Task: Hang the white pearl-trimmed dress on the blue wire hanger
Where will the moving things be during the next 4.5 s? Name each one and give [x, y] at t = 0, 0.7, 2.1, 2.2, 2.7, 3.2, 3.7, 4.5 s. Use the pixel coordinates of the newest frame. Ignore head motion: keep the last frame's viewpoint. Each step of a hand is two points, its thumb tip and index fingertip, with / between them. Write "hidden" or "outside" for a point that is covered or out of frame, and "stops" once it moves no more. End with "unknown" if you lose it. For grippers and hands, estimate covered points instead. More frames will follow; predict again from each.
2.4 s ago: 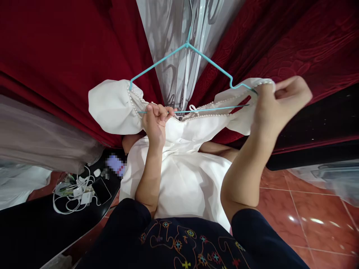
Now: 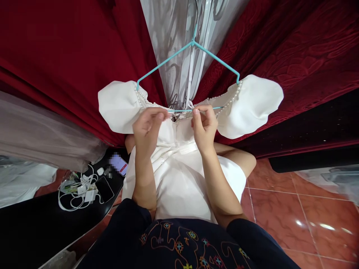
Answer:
blue wire hanger: [190, 77] [190, 77] [182, 79] [182, 79] [178, 78] [173, 79] [174, 80] [187, 79]
white pearl-trimmed dress: [183, 157] [182, 157] [180, 160] [181, 160] [180, 159] [180, 160] [181, 160] [179, 164]
left hand: [162, 113]/[166, 114] [127, 97]/[128, 85] [155, 116]/[150, 112] [163, 117]/[161, 110] [159, 110]/[162, 110] [160, 111]/[163, 110] [159, 110]/[161, 109] [166, 112]/[167, 110]
right hand: [196, 111]/[193, 115] [196, 111]/[193, 115] [193, 112]/[190, 115] [193, 112]/[190, 114] [207, 109]/[207, 107] [216, 105]/[224, 98] [259, 80]/[257, 82] [195, 115]/[191, 108]

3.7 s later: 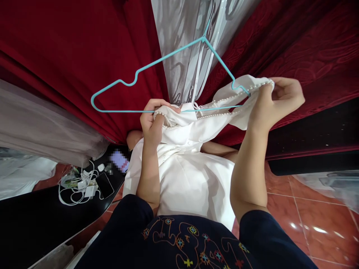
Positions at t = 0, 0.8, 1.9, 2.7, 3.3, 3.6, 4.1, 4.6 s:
blue wire hanger: [185, 78] [197, 78] [211, 77] [211, 77] [202, 78] [200, 77] [196, 77] [196, 76]
left hand: [168, 108]/[169, 107] [173, 110]/[174, 108] [143, 91]/[140, 90] [173, 104]/[174, 105] [164, 106]/[160, 112] stops
right hand: [268, 82]/[265, 84] [202, 115]/[197, 107] [214, 113]/[209, 109] [208, 116]/[206, 110] [258, 108]/[267, 111] [288, 99]/[302, 96] [251, 89]/[257, 89] [241, 94]/[250, 90]

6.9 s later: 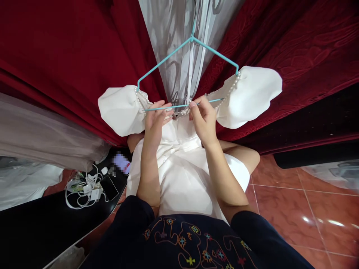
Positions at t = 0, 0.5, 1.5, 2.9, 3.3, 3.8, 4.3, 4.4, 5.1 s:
blue wire hanger: [191, 73] [193, 75] [189, 75] [184, 75] [193, 73] [198, 74] [203, 75] [204, 75] [206, 74]
left hand: [166, 109]/[166, 107] [142, 99]/[136, 87] [158, 112]/[159, 105] [152, 108]/[148, 106] [158, 104]/[154, 106] [161, 107]/[158, 109] [130, 113]/[129, 114] [121, 110]/[120, 111] [138, 92]/[140, 89]
right hand: [191, 103]/[193, 112] [190, 107]/[193, 115] [189, 107]/[194, 114] [283, 72]/[282, 78] [224, 114]/[225, 113] [196, 111]/[195, 109] [203, 111]/[203, 107] stops

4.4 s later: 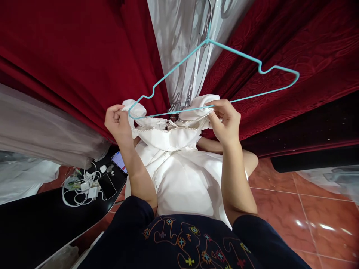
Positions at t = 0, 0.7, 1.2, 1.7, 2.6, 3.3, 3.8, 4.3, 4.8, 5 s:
blue wire hanger: [210, 76] [212, 75] [215, 75] [213, 75] [198, 75] [195, 75] [201, 75] [198, 77] stops
left hand: [124, 107]/[123, 108] [144, 90]/[145, 87] [164, 105]/[168, 103] [167, 107]/[175, 110] [153, 104]/[160, 118] [151, 99]/[160, 115] [170, 105]/[179, 112] [154, 105]/[147, 101] [121, 94]/[123, 88] [109, 100]/[108, 97]
right hand: [207, 112]/[206, 108] [205, 112]/[206, 110] [204, 113]/[207, 109] [203, 114]/[206, 108] [278, 82]/[288, 80] [201, 104]/[204, 97] [199, 110]/[197, 110] [197, 111]/[195, 112] stops

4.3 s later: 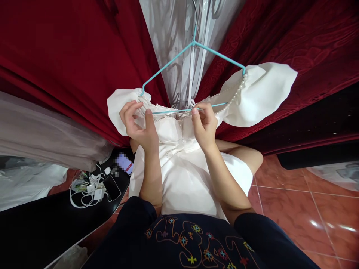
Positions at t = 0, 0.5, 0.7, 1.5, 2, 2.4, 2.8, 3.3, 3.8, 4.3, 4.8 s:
blue wire hanger: [194, 77] [193, 77] [191, 77] [187, 77] [184, 77] [183, 78] [189, 76] [191, 75] [203, 75] [202, 76] [198, 77]
left hand: [151, 107]/[144, 104] [120, 98]/[122, 92] [109, 105]/[109, 102] [164, 110]/[168, 110] [163, 110]/[166, 110] [164, 110]/[165, 113] [164, 109]/[165, 111] [166, 110]/[167, 109] [166, 116]/[165, 111] [127, 111]/[123, 114] [126, 109]/[127, 105]
right hand: [194, 110]/[193, 112] [194, 110]/[193, 112] [194, 110]/[193, 112] [196, 106]/[195, 105] [234, 81]/[241, 79] [267, 72]/[267, 67] [240, 99]/[237, 99] [198, 113]/[195, 103] [206, 109]/[203, 105] stops

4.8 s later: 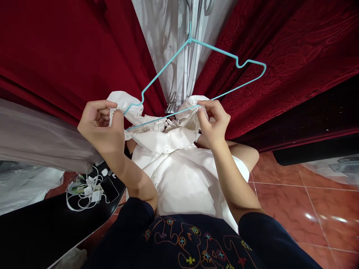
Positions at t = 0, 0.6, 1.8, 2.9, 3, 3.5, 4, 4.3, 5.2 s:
blue wire hanger: [192, 76] [198, 76] [197, 73] [185, 76] [185, 75] [183, 75] [185, 74] stops
left hand: [119, 110]/[119, 106] [134, 98]/[135, 99] [153, 111]/[159, 118] [135, 104]/[147, 118] [135, 104]/[148, 118] [136, 102]/[148, 116] [142, 102]/[152, 114] [174, 113]/[175, 114] [127, 96]/[130, 89]
right hand: [201, 109]/[198, 105] [199, 113]/[198, 109] [200, 108]/[198, 104] [261, 70]/[269, 77] [253, 68]/[261, 73] [219, 86]/[229, 86] [185, 107]/[187, 105] [191, 107]/[191, 105] [187, 112]/[190, 104]

